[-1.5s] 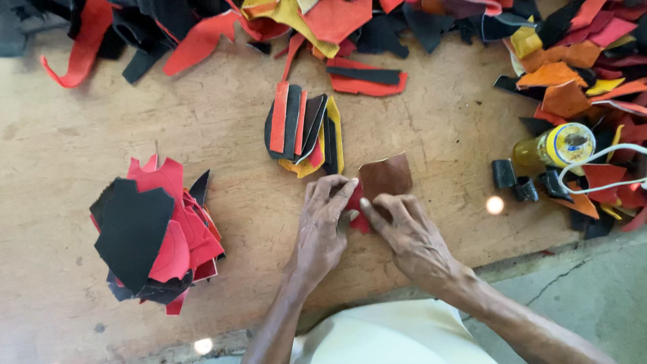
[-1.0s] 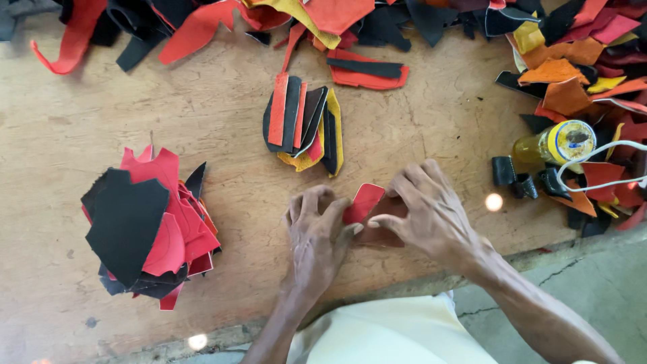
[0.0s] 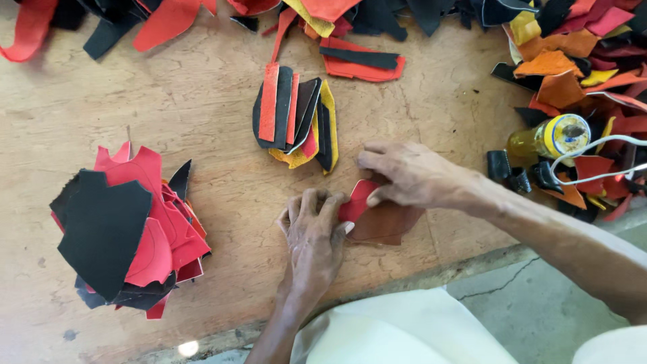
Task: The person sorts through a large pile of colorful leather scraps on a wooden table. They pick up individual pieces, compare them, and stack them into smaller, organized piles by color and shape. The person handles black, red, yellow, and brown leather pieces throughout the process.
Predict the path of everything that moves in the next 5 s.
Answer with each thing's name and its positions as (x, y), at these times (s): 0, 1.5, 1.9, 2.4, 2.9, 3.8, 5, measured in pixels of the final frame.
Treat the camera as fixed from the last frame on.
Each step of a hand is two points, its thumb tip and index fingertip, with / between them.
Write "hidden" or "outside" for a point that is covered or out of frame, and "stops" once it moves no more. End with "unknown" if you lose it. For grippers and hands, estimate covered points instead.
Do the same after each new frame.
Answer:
brown leather piece: (387, 214) (389, 218) (389, 216) (389, 217) (389, 218) (400, 206) (384, 219)
left hand: (350, 229)/(345, 197) (344, 231)/(360, 201) (344, 233)/(358, 203) (345, 229)/(360, 203) (347, 228)/(357, 204) (363, 241)/(351, 201) (369, 238)/(346, 193)
right hand: (370, 204)/(370, 173) (376, 203)/(370, 177) (378, 192)/(375, 179) (377, 204)/(374, 177) (373, 204)/(372, 172) (389, 264)/(361, 226) (363, 206)/(371, 176)

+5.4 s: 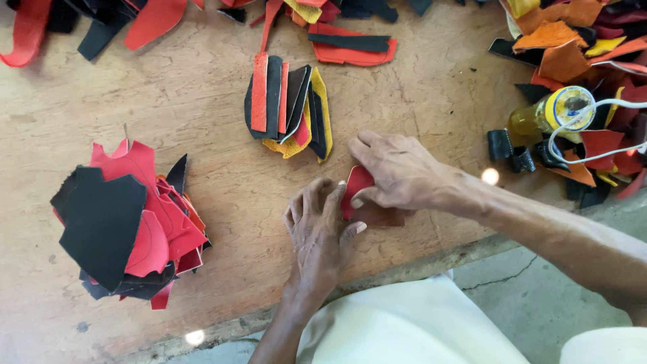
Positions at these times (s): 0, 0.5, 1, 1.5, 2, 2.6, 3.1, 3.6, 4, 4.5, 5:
small red leather piece: (355, 188) (354, 189) (354, 191) (355, 191) (355, 196) (332, 192) (335, 186) (329, 182) (331, 202) (314, 194) (311, 208)
brown leather piece: (382, 207) (383, 204) (386, 202) (387, 202) (388, 199) (366, 199) (368, 195) (360, 194) (358, 225) (351, 190) (350, 205)
left hand: (365, 229)/(343, 183) (366, 228)/(343, 182) (363, 230)/(343, 184) (363, 229)/(342, 185) (359, 227)/(342, 191) (330, 209)/(324, 186) (341, 217)/(317, 174) (334, 214)/(302, 169) (339, 227)/(316, 176) (339, 229)/(320, 179) (328, 186)/(319, 169)
right hand: (358, 202)/(357, 151) (361, 196)/(359, 157) (368, 184)/(361, 161) (370, 176)/(358, 163) (384, 176)/(374, 152) (380, 165)/(361, 161) (362, 172)/(354, 161) (364, 218)/(335, 194) (348, 219)/(339, 202) (361, 199)/(354, 151) (354, 213)/(338, 187)

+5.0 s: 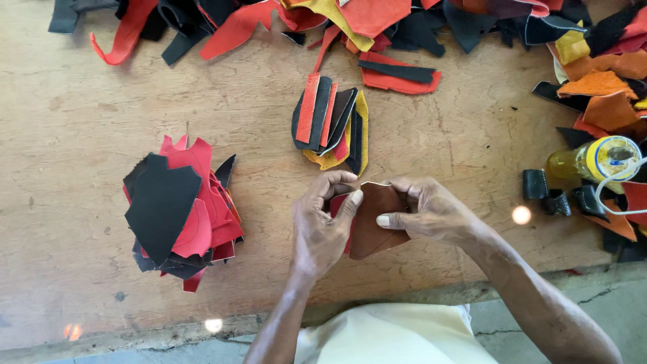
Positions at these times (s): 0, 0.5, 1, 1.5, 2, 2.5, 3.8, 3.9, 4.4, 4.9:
small red leather piece: (341, 214) (355, 224) (289, 212) (170, 235) (154, 236) stops
brown leather piece: (378, 217) (367, 188) (318, 155) (176, 182) (162, 182) (159, 191) stops
stack of leather pieces topped with orange and black strips: (329, 122) (329, 122) (329, 122) (329, 122) (329, 122) (319, 115) (320, 127) (321, 127) (312, 121) (314, 119)
notched yellow leather piece: hidden hidden hidden hidden (353, 123) (357, 122) (354, 129) (356, 128) (464, 67) (361, 200)
angular black leather piece: hidden hidden hidden hidden hidden hidden hidden hidden (438, 93) (346, 170)
left hand: (359, 195)/(353, 178) (341, 194)/(332, 189) (302, 191)/(313, 181) (277, 183)/(295, 168) (265, 185)/(294, 171) (342, 156)/(345, 112) (338, 163)/(344, 131) (336, 162)/(344, 131) (354, 168)/(345, 130) (354, 179)/(373, 161)
right hand: (380, 224)/(368, 198) (377, 219)/(386, 182) (314, 208)/(303, 139) (182, 219)/(131, 178) (169, 246)/(130, 189) (368, 138)/(383, 101) (360, 160)/(357, 124) (362, 160)/(357, 124) (471, 129)/(483, 114) (391, 211)/(370, 186)

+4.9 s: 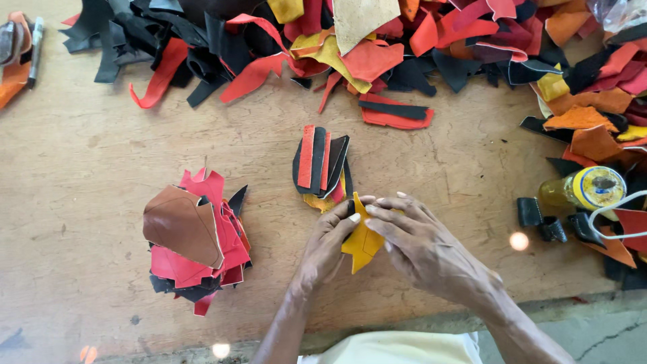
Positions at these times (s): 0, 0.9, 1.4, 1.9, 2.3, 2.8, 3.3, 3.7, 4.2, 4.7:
notched yellow leather piece: (364, 236) (380, 268) (428, 230) (408, 222) (409, 226) (400, 227) (398, 226) (398, 227) (396, 228) (396, 232)
angular black leather piece: (350, 208) (379, 233) (368, 239) (368, 242) (367, 244) stops
left hand: (357, 216)/(374, 201) (363, 218)/(374, 217) (368, 228)/(359, 222) (366, 237)/(371, 208) (372, 229)/(374, 213) (371, 229)/(372, 209) (372, 228)/(372, 208) (373, 228)/(373, 209) (373, 228)/(374, 209) (373, 230)/(376, 215)
right hand: (391, 246)/(370, 223) (399, 274)/(389, 268) (431, 224)/(431, 204) (411, 240)/(411, 208) (405, 237)/(410, 211) (399, 236)/(401, 211) (397, 236)/(399, 211) (397, 237)/(399, 212) (395, 238)/(398, 212) (399, 227)/(409, 204)

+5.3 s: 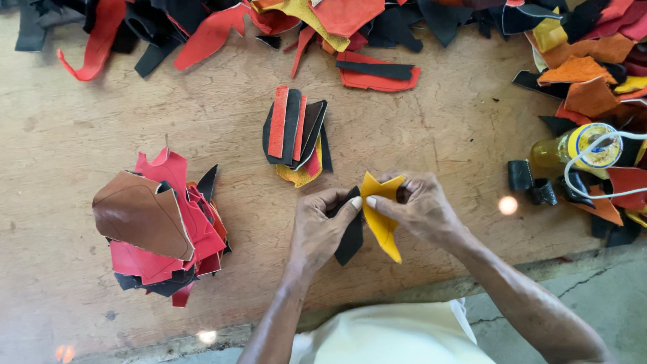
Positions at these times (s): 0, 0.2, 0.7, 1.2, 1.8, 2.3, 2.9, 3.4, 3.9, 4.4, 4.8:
notched yellow leather piece: (381, 212) (379, 214) (380, 202) (377, 204) (352, 194) (345, 213) stops
angular black leather piece: (348, 227) (349, 227) (347, 225) (347, 224) (393, 211) (384, 202) (385, 198) (382, 198) stops
left hand: (360, 201)/(363, 198) (360, 203)/(362, 197) (356, 207)/(358, 192) (355, 206)/(356, 188) (328, 199)/(334, 170) (358, 196)/(353, 187) (359, 198)/(356, 182) (357, 191)/(354, 180) (352, 187)/(349, 171) stops
right hand: (372, 203)/(367, 193) (370, 205)/(367, 192) (373, 207)/(372, 195) (367, 207)/(367, 197) (396, 217)/(388, 188) (380, 213)/(376, 188) (375, 211)/(372, 181) (373, 208)/(367, 187) (371, 198)/(367, 181) (371, 197)/(362, 180) (371, 196)/(362, 179)

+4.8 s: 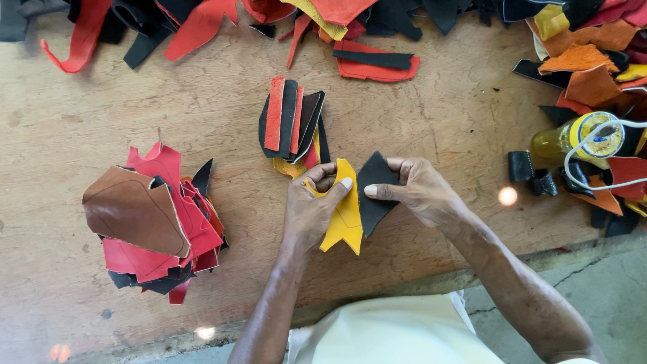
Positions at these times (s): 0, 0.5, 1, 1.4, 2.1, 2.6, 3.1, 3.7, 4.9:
notched yellow leather piece: (342, 206) (343, 206) (343, 208) (348, 215) (351, 218) (350, 215) (354, 216) (352, 202) (359, 213)
angular black leather piece: (377, 191) (378, 191) (378, 191) (380, 199) (383, 198) (384, 196) (386, 193) (389, 183) (387, 190)
left hand: (350, 180)/(347, 165) (350, 181)/(350, 168) (350, 182)/(351, 168) (353, 187)/(356, 184) (350, 191)/(357, 188) (345, 187)/(356, 180) (360, 204)/(360, 187) (361, 194)/(353, 171) (367, 196)/(361, 180)
right hand: (369, 191)/(360, 174) (369, 192)/(364, 170) (368, 193)/(363, 171) (369, 188)/(365, 186) (391, 162)/(371, 179) (413, 148)/(382, 171) (376, 203)/(373, 180) (383, 196)/(380, 176) (375, 189)/(383, 180)

